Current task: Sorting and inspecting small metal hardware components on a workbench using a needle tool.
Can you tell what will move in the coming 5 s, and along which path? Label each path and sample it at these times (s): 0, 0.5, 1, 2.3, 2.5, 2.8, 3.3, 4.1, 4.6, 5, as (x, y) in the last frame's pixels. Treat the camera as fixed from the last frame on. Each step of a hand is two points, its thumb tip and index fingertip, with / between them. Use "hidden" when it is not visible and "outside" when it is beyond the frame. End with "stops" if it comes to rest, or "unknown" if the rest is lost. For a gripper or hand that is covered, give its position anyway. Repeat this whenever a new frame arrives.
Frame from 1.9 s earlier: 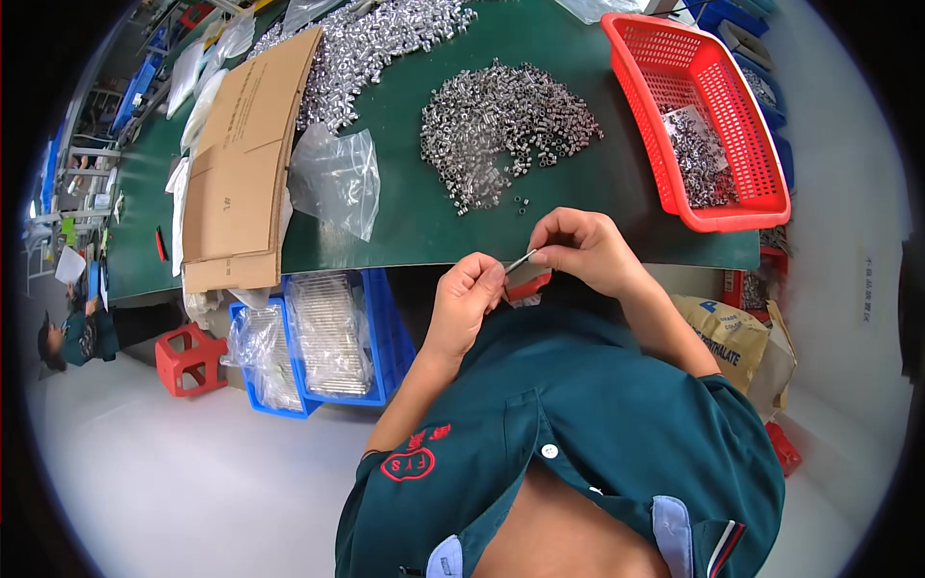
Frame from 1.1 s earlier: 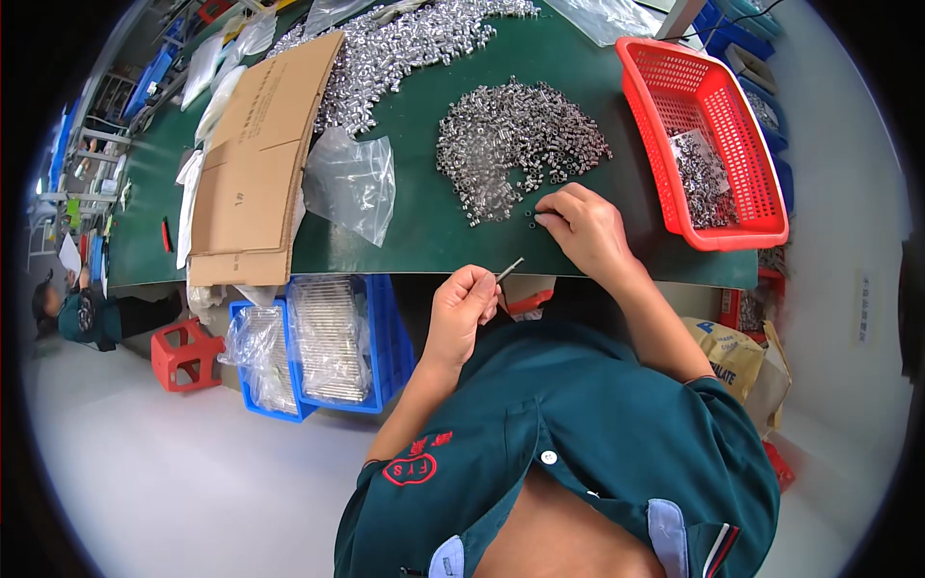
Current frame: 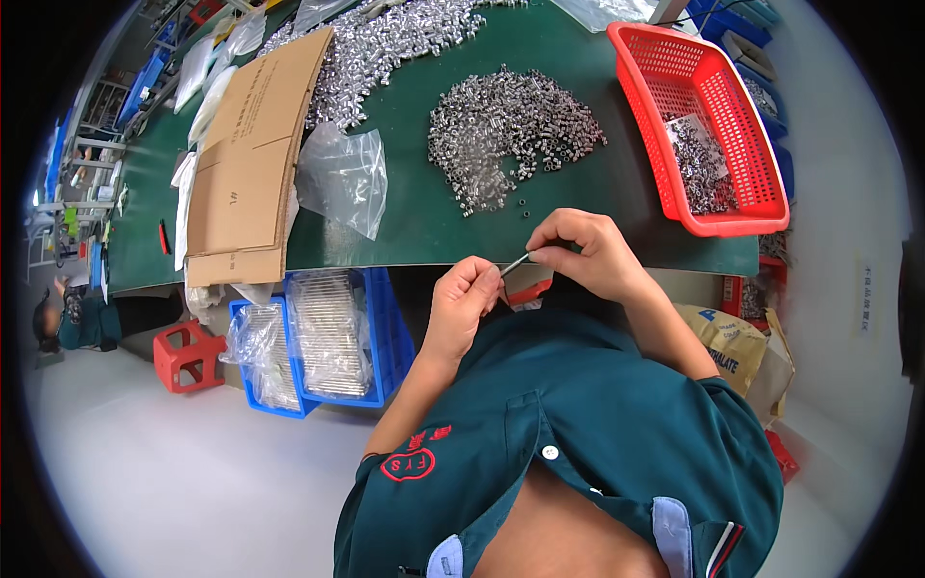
thin metal needle tool: (513, 264) (518, 273) (504, 262) (509, 260) (511, 262) (519, 255) (535, 256) (683, 159) (492, 204) (483, 251)
left hand: (495, 268)/(498, 283) (502, 277)/(499, 287) (484, 268)/(488, 283) (489, 265)/(493, 280) (492, 264)/(496, 282) (505, 262)/(503, 274) (516, 253)/(517, 276) (665, 145)/(650, 167) (476, 219)/(487, 234) (469, 266)/(477, 275)
right hand: (540, 255)/(541, 244) (543, 267)/(546, 260) (548, 230)/(546, 217) (529, 252)/(525, 246) (534, 252)/(530, 244) (541, 246)/(541, 240) (559, 254)/(557, 241) (717, 173)/(719, 158) (592, 222)/(593, 208) (531, 209)/(532, 200)

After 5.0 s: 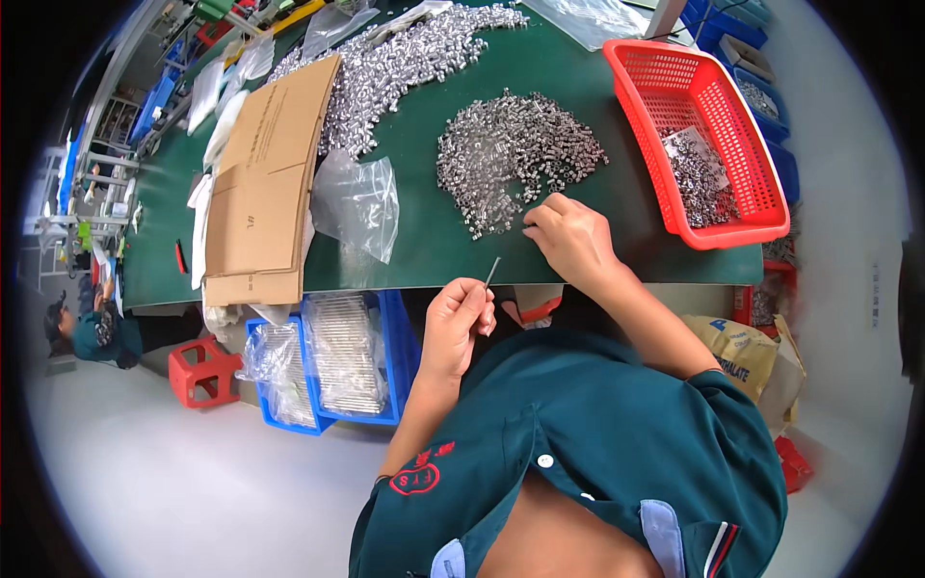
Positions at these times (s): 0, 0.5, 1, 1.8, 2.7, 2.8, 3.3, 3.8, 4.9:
thin metal needle tool: (491, 272) (513, 270) (520, 278) (503, 267) (508, 268) (508, 269) (509, 269) (516, 271) (528, 290)
left hand: (478, 287)/(486, 295) (498, 282)/(504, 293) (507, 285)/(510, 299) (491, 280)/(495, 292) (492, 281)/(499, 294) (492, 281)/(500, 294) (493, 281)/(498, 293) (501, 282)/(506, 294) (516, 296)/(515, 306)
right hand: (536, 229)/(537, 221) (527, 255)/(524, 251) (536, 273)/(529, 264) (532, 209)/(529, 197) (565, 240)/(564, 226) (567, 245)/(566, 234) (560, 242)/(564, 235) (565, 248)/(568, 240) (544, 284)/(547, 278)

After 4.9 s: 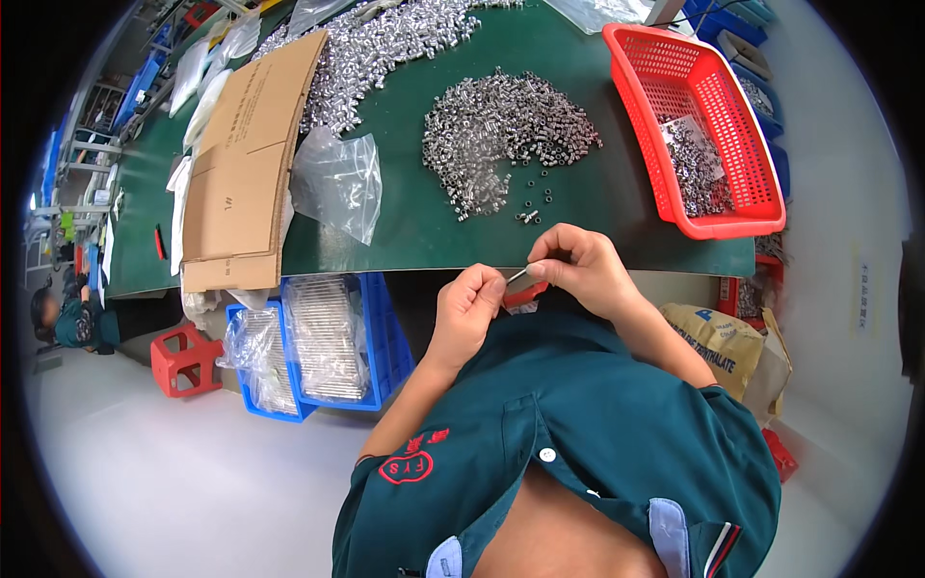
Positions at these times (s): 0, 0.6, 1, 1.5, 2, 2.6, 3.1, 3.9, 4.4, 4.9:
thin metal needle tool: (516, 275) (515, 268) (507, 260) (512, 261) (514, 271) (472, 263) (482, 264) (514, 279) (504, 261) (510, 258)
left hand: (503, 281)/(502, 292) (495, 272)/(499, 291) (486, 266)/(490, 284) (494, 265)/(498, 282) (495, 274)/(499, 290) (452, 273)/(461, 289) (460, 271)/(469, 288) (507, 278)/(510, 293) (483, 266)/(489, 283) (489, 265)/(495, 279)
right hand: (533, 269)/(536, 263) (538, 260)/(534, 242) (543, 223)/(549, 213) (532, 252)/(530, 245) (527, 281)/(524, 272) (499, 234)/(498, 225) (506, 243)/(513, 235) (527, 287)/(529, 270) (543, 221)/(539, 209) (556, 229)/(557, 223)

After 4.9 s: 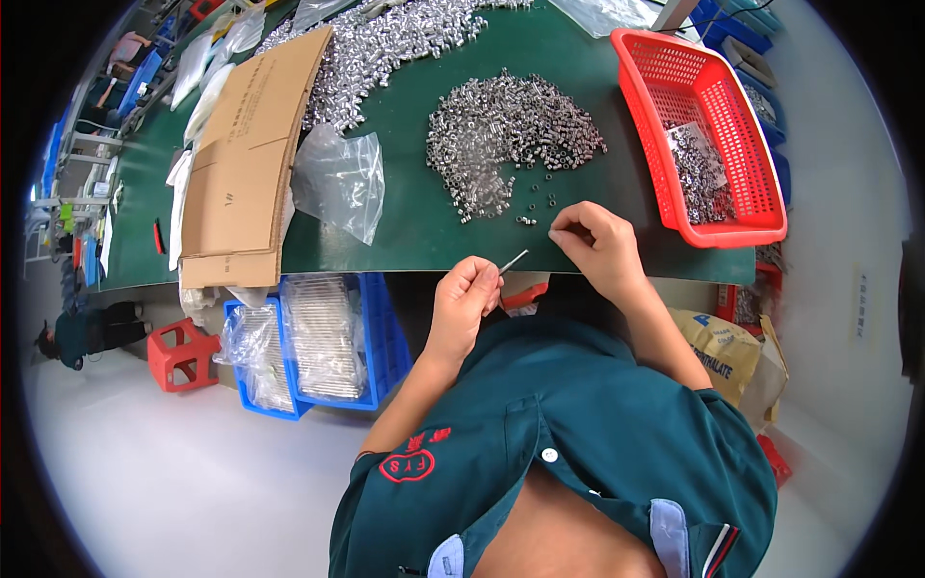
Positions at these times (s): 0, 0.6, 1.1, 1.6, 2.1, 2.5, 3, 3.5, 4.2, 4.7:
right hand: (560, 234)/(561, 227) (535, 267)/(537, 259) (529, 282)/(529, 264) (542, 224)/(546, 213) (545, 259)/(546, 247) (542, 272)/(544, 261) (547, 248)/(549, 233) (541, 230)/(548, 224) (532, 267)/(531, 257) (535, 271)/(542, 260)

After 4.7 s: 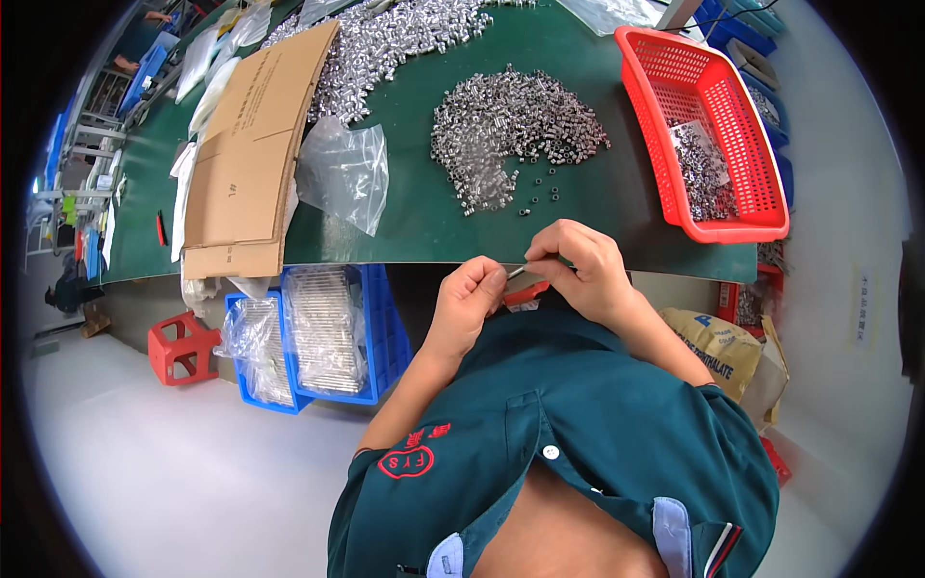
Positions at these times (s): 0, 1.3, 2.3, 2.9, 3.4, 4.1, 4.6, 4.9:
thin metal needle tool: (516, 272) (504, 260) (521, 271) (647, 190) (676, 154) (469, 228) (490, 241) (509, 251)
left hand: (502, 271)/(505, 285) (485, 265)/(490, 282) (507, 271)/(508, 285) (637, 183)/(622, 197) (664, 147)/(650, 165) (457, 245)/(466, 254) (480, 260)/(490, 260) (498, 269)/(502, 268)
right hand: (536, 264)/(543, 252) (542, 222)/(545, 214) (547, 266)/(546, 261) (643, 207)/(648, 182) (709, 169)/(710, 155) (549, 229)/(548, 214) (528, 228)/(526, 221) (523, 240)/(521, 235)

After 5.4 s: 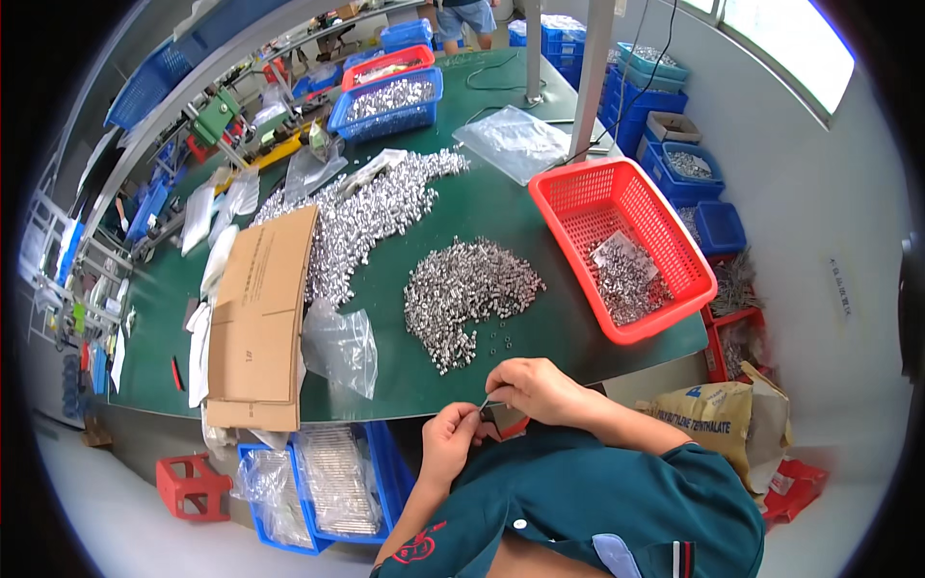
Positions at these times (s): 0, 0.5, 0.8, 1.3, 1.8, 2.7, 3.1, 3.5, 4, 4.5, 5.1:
thin metal needle tool: (483, 405) (483, 411) (481, 407) (481, 397) (491, 407) (482, 396) (489, 396) (503, 404) (484, 394) (485, 396) hidden
left hand: (475, 413)/(480, 413) (477, 420)/(481, 426) (476, 415)/(482, 419) (473, 403)/(479, 405) (488, 413)/(491, 417) (476, 413)/(481, 410) (480, 414)/(485, 409) (493, 416)/(500, 416) (479, 411)/(483, 410) (479, 413)/(484, 413) unknown
right hand: (496, 394)/(495, 389) (499, 411)/(496, 405) (498, 407)/(494, 398) (496, 397)/(493, 385) (500, 410)/(496, 405) (501, 363)/(498, 356) (499, 386)/(497, 382) (509, 399)/(505, 394) (527, 344)/(525, 333) (508, 345)/(517, 340) (501, 387)/(503, 384)

